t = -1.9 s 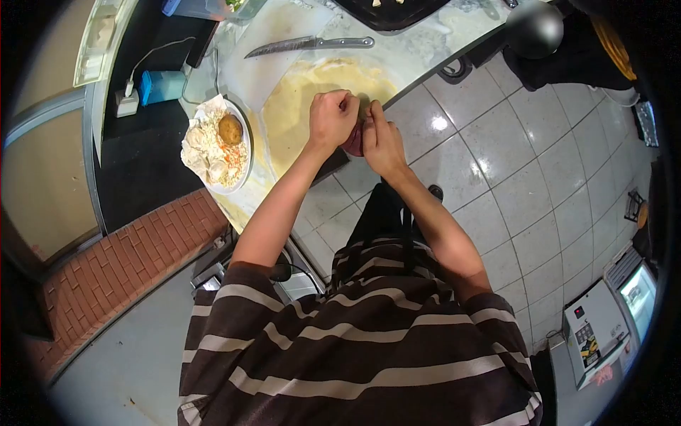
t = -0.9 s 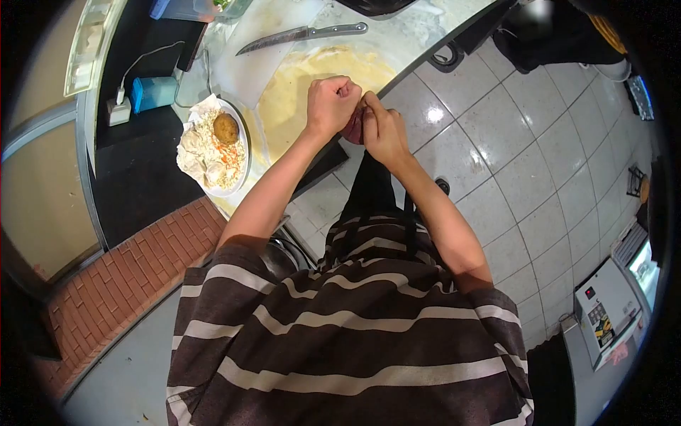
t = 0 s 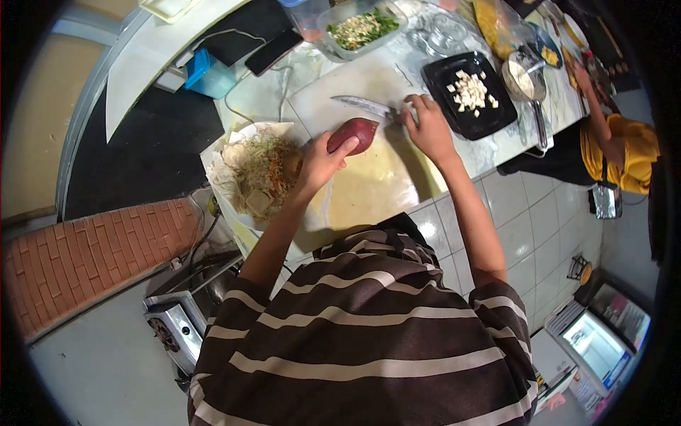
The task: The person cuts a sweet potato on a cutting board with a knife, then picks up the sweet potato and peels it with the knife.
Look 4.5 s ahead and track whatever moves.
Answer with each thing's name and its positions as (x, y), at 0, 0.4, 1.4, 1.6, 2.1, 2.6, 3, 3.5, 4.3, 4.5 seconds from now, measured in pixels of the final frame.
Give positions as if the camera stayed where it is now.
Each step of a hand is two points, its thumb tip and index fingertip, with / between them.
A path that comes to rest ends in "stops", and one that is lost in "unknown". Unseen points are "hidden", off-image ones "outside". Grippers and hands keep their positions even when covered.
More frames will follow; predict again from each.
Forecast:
purple sweet potato: (353, 136) (346, 123) (346, 124) (345, 124) (346, 123) (351, 105) (342, 94) stops
kitchen knife: (381, 110) (388, 116) (364, 122) (362, 123) (361, 126) (366, 106) (364, 111) (365, 116) (366, 125) (367, 123)
left hand: (362, 146)/(351, 144) (353, 133)/(331, 127) (356, 133)/(332, 124) (356, 133)/(332, 125) (355, 132)/(334, 124) (358, 112)/(341, 109) (366, 16)/(352, 12) (376, 36)/(362, 24) (373, 56)/(361, 40) (378, 55)/(367, 34)
right hand: (403, 109)/(410, 99) (413, 131)/(419, 122) (389, 151)/(395, 147) (387, 152)/(394, 149) (381, 153)/(392, 150) (382, 132)/(393, 130) (385, 133)/(396, 132) (386, 133)/(397, 131) (389, 140)/(399, 136) (390, 141)/(400, 136)

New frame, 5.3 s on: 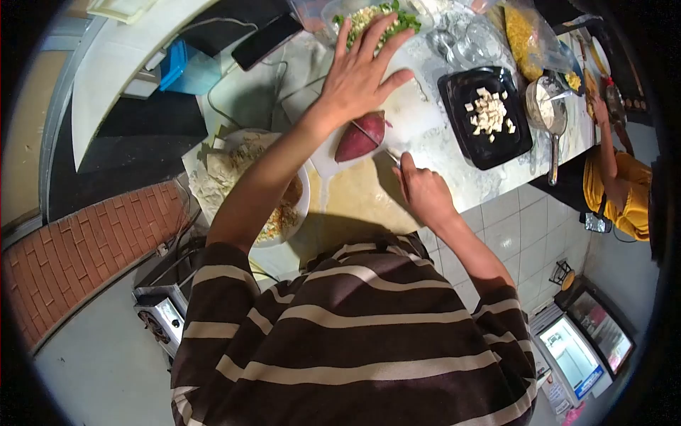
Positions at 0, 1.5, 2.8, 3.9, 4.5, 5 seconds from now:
purple sweet potato: (360, 137) (360, 137) (360, 137) (360, 137) (360, 137) (353, 162)
kitchen knife: (369, 136) (360, 144) (359, 142) (359, 140) (353, 144) (354, 139)
right hand: (397, 170)/(410, 165) (388, 173)/(401, 167) (385, 171)/(398, 168) (381, 171)/(397, 167) stops

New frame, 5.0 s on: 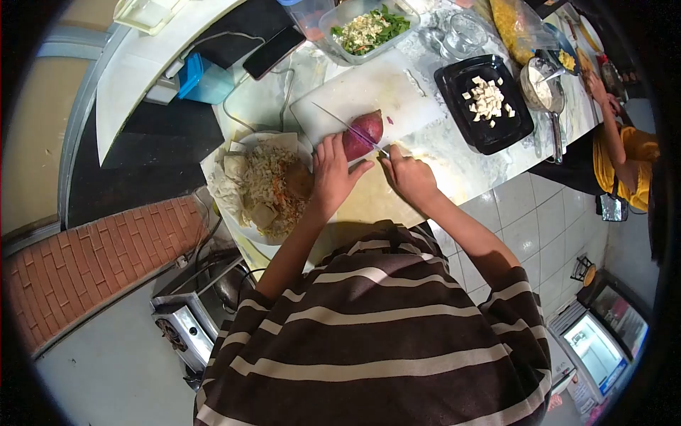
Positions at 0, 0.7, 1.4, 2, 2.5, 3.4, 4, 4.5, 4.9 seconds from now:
purple sweet potato: (354, 144) (336, 140) (327, 162) (342, 175) (348, 184) (410, 144) (355, 129) (339, 164) (343, 177)
kitchen knife: (360, 134) (355, 126) (421, 120) (385, 89) (398, 100) stops
smaller cut piece of purple sweet potato: (369, 125) (369, 125) (369, 125) (369, 125) (369, 108) (577, 103) (571, 109) stops
left hand: (363, 154)/(340, 131) (350, 149)/(325, 132) (343, 169)/(335, 151) (341, 177)/(337, 159) (348, 184)/(342, 166) (407, 144)/(402, 132) (376, 132)/(348, 122) (356, 171)/(340, 156) (362, 184)/(345, 167)
right hand: (385, 162)/(398, 157) (379, 155)/(392, 151) (429, 163)/(434, 161) (398, 137)/(400, 99) (365, 124)/(360, 102) (568, 99)/(576, 105) (593, 116)/(594, 113) (394, 132)/(389, 122) (399, 110)/(398, 106)

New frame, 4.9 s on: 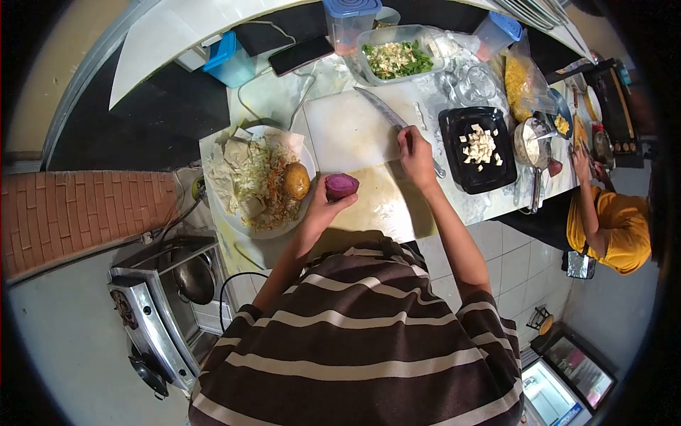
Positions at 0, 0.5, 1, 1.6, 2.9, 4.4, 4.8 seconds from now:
purple sweet potato: (340, 186) (338, 186) (339, 179) (345, 184) (324, 190) (321, 187) (328, 195)
kitchen knife: (400, 124) (400, 124) (400, 124) (400, 124) (400, 124) (413, 160) (431, 146)
left hand: (356, 196)/(343, 178) (354, 196)/(340, 176) (351, 198)/(329, 165) (362, 202)/(332, 169) (312, 181)/(328, 174) (287, 177)/(332, 173) (292, 181)/(337, 181)
right hand: (403, 138)/(403, 135) (441, 167)/(440, 163) (443, 177)/(441, 168) (375, 200)/(378, 192) (413, 177)/(413, 175) (424, 191)/(432, 189) (445, 179)/(450, 167)

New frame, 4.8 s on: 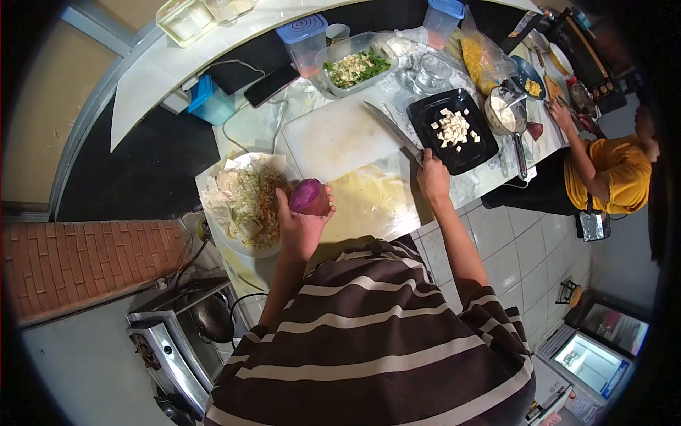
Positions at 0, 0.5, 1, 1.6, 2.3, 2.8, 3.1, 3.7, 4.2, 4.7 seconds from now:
purple sweet potato: (310, 198) (306, 200) (311, 207) (339, 182) (414, 127) (402, 132) (393, 131) (393, 132) (393, 133) (387, 132)
kitchen knife: (404, 140) (388, 154) (383, 146) (410, 112) (434, 86) (440, 86) (397, 151) (383, 159) stops
left hand: (276, 192)/(316, 185) (274, 194)/(312, 185) (277, 205)/(315, 191) (313, 175)/(336, 164) (393, 110)/(407, 96) (385, 115)/(407, 106) (377, 111)/(400, 112) (379, 119)/(397, 113) (369, 122)/(388, 113) (364, 122)/(378, 116)
right hand: (425, 166)/(428, 154) (405, 185)/(409, 177) (395, 176)/(397, 169) (412, 145)/(411, 144) (438, 128)/(419, 114) (463, 127)/(445, 115) (436, 175)/(442, 148) (426, 187)/(437, 160) unknown

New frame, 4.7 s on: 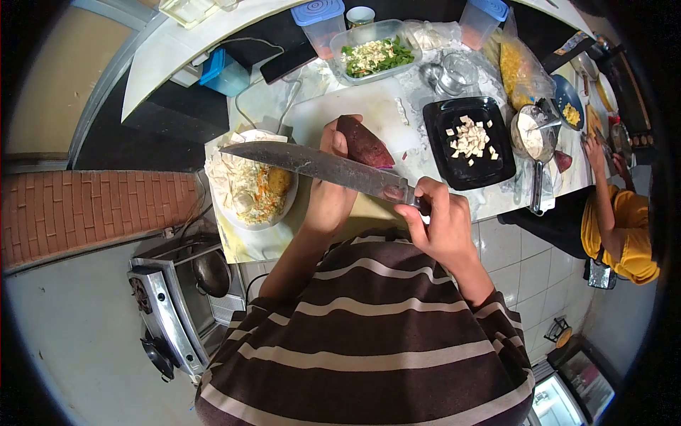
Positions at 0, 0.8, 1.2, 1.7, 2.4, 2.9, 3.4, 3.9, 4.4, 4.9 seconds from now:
purple sweet potato: (364, 144) (364, 146) (362, 150) (365, 158) (358, 161) (361, 160) (358, 160) (365, 158) (361, 156) (325, 159)
kitchen knife: (349, 174) (345, 173) (346, 184) (349, 197) (349, 201) (348, 191) (345, 195) (335, 185) (356, 133) (381, 139)
left hand: (334, 133)/(361, 122) (336, 140)/(350, 121) (335, 143)/(357, 120) (338, 146)/(368, 122) (330, 146)/(369, 120) (332, 148)/(373, 131) (323, 155)/(354, 146) (325, 164)/(350, 153) (331, 143)/(359, 138) (304, 151)/(327, 143)
right hand: (396, 208)/(417, 183) (396, 207)/(416, 182) (398, 215)/(418, 187) (398, 226)/(418, 193) (402, 228)/(426, 210) (400, 223)/(422, 196) (393, 221)/(415, 198) (388, 212)/(410, 191) (400, 160)/(416, 133) (398, 165)/(405, 154)

